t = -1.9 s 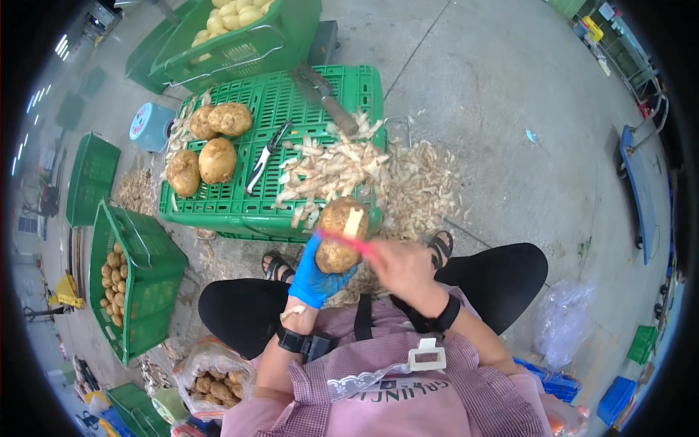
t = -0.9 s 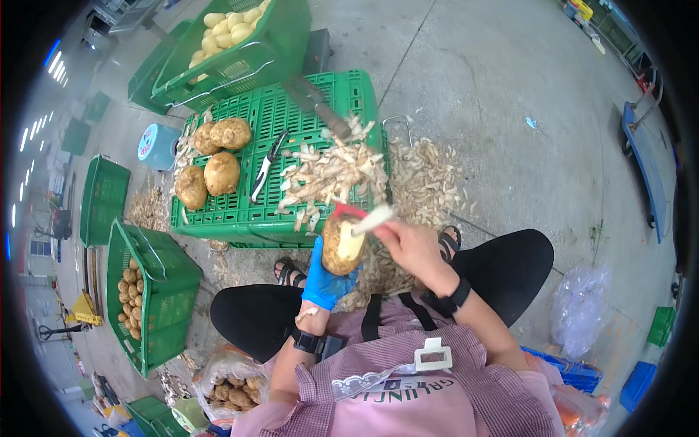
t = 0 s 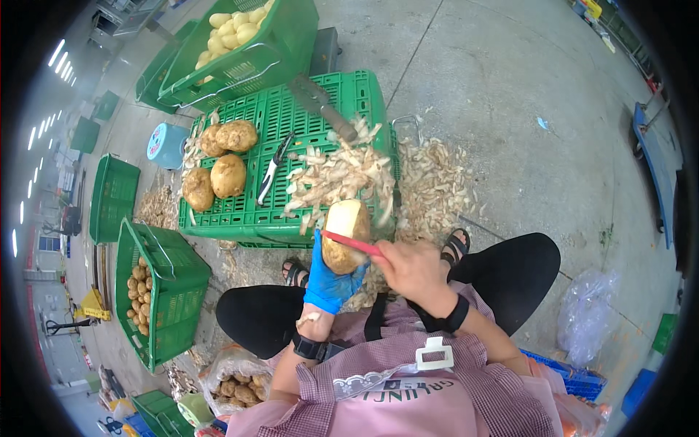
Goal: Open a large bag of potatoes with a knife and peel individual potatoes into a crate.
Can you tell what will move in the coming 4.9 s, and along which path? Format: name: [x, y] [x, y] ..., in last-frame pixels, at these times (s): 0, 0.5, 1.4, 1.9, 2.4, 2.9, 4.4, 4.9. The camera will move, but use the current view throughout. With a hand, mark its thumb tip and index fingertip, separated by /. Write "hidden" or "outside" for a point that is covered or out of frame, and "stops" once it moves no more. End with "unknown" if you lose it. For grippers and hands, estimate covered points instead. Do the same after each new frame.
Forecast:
red vegetable peeler: [352, 243] [381, 188] [351, 247] [380, 190] [351, 250] [371, 212] [384, 199] [349, 229]
left hand: [318, 230]/[352, 224] [325, 234]/[357, 234] [322, 239]/[339, 228] [317, 227]/[344, 221] [317, 227]/[341, 213] [322, 228]/[346, 221] [322, 224]/[344, 221] [324, 233]/[346, 228]
right hand: [379, 252]/[385, 245] [393, 207]/[400, 206] [376, 255]/[381, 249] [393, 211]/[402, 217] [380, 259]/[387, 251] [390, 228]/[397, 225] [398, 213]/[406, 219] [372, 239]/[382, 238]

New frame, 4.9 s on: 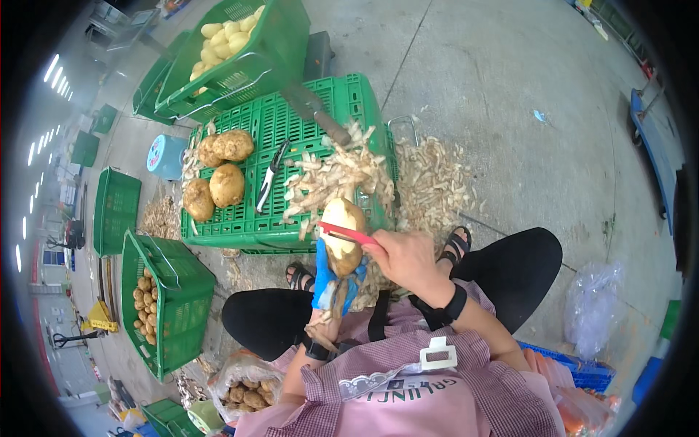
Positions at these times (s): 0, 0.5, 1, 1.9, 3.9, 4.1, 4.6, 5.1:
red vegetable peeler: [348, 234] [366, 218] [351, 243] [351, 243] [360, 236] [368, 223] [371, 199] [354, 181]
left hand: [325, 238]/[347, 232] [325, 248]/[348, 242] [328, 252]/[352, 248] [325, 255]/[342, 245] [342, 256]/[334, 228] [343, 256]/[332, 225] [353, 264]/[334, 227] [345, 246]/[323, 220]
right hand: [372, 242]/[382, 242] [383, 231]/[393, 232] [375, 248]/[386, 246] [372, 254]/[384, 253] [375, 246]/[382, 242] [387, 231]/[394, 233] [384, 214]/[401, 218] [375, 194]/[380, 192]

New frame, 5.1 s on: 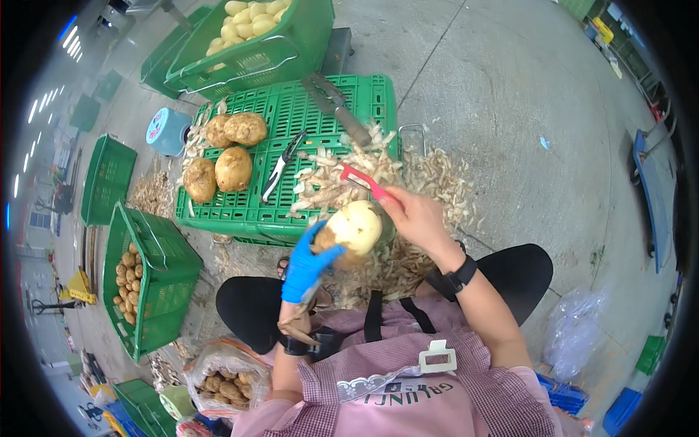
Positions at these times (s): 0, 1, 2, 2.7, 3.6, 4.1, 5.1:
red vegetable peeler: [365, 181] [405, 189] [395, 210] [371, 225] [389, 208] [370, 234] [366, 234]
large oblong potato: [349, 233] [356, 218] [352, 248] [353, 250] [355, 243] [347, 243] [348, 244]
left hand: [346, 245]/[325, 216] [371, 240]/[333, 194] [358, 260]/[341, 226] [350, 254]/[349, 229] [330, 239]/[359, 238] [330, 250]/[359, 250] [329, 245]/[355, 239]
right hand: [386, 197]/[389, 196] [411, 205]/[422, 213] [403, 230]/[412, 233] [387, 237]/[401, 242] [397, 231]/[406, 232] [388, 239]/[396, 238] [383, 238]/[397, 242]

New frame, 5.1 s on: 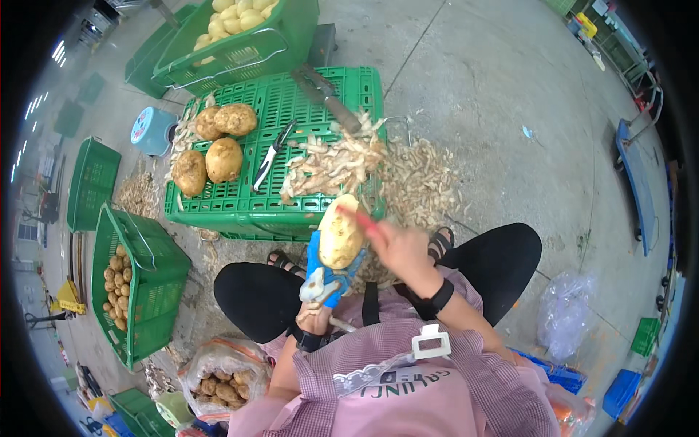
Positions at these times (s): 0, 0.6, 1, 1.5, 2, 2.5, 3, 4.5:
red vegetable peeler: [360, 220] [379, 210] [351, 232] [377, 209] [377, 208] [368, 207] [366, 222] [353, 220]
right hand: [378, 223]/[391, 227] [391, 225]/[399, 228] [368, 243]/[382, 243] [396, 224]/[402, 223] [392, 222]/[402, 225] [386, 216]/[399, 220] [377, 232]/[395, 236] [367, 229]/[377, 231]

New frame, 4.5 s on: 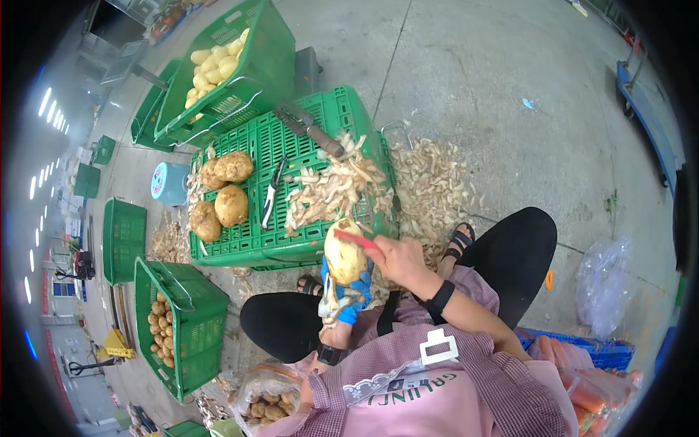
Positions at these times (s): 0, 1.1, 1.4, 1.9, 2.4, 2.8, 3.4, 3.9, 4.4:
red vegetable peeler: [357, 240] [364, 224] [362, 236] [404, 198] [461, 150] [446, 139] hidden hidden hidden
large oblong potato: [345, 251] [353, 253] [357, 254] [379, 247] [201, 52] hidden hidden hidden hidden
left hand: [338, 266]/[357, 258] [343, 267]/[361, 258] [344, 266]/[360, 255] [324, 215]/[335, 200] [294, 133]/[277, 116] [274, 346]/[277, 345] [307, 415]/[294, 424] [285, 419]/[294, 421] [285, 415]/[289, 418]
right hand: [372, 246]/[383, 245] [381, 233]/[397, 233] [381, 243]/[400, 241] [415, 209]/[420, 213] [441, 165]/[438, 150] [433, 161]/[432, 142] [473, 156]/[474, 142] [473, 153]/[480, 139] [467, 171]/[470, 159]

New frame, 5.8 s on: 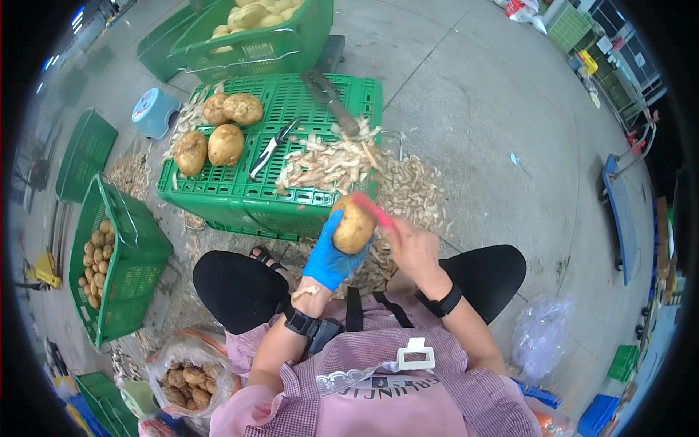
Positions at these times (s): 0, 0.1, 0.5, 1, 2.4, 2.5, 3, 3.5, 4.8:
red vegetable peeler: [374, 211] [350, 236] [339, 234] [355, 205] [353, 195] [335, 208] [367, 195] [347, 209] [359, 193]
round brown potato: [353, 224] [350, 229] [335, 230] [336, 233] [337, 206] [334, 210] [337, 212] [334, 214] [355, 200]
left hand: [338, 210]/[360, 206] [332, 216]/[352, 210] [314, 218]/[336, 213] [312, 219]/[334, 218] [326, 219]/[315, 196] [324, 221]/[317, 195] [337, 233]/[315, 199] [340, 232]/[309, 196] [356, 218]/[327, 179]
right hand: [387, 231]/[392, 225] [371, 246]/[378, 242] [356, 246]/[364, 243] [370, 220]/[382, 224] [366, 212]/[374, 217] [353, 223]/[363, 224] [377, 212]/[388, 218] [360, 225]/[370, 228] [369, 212]/[382, 219]

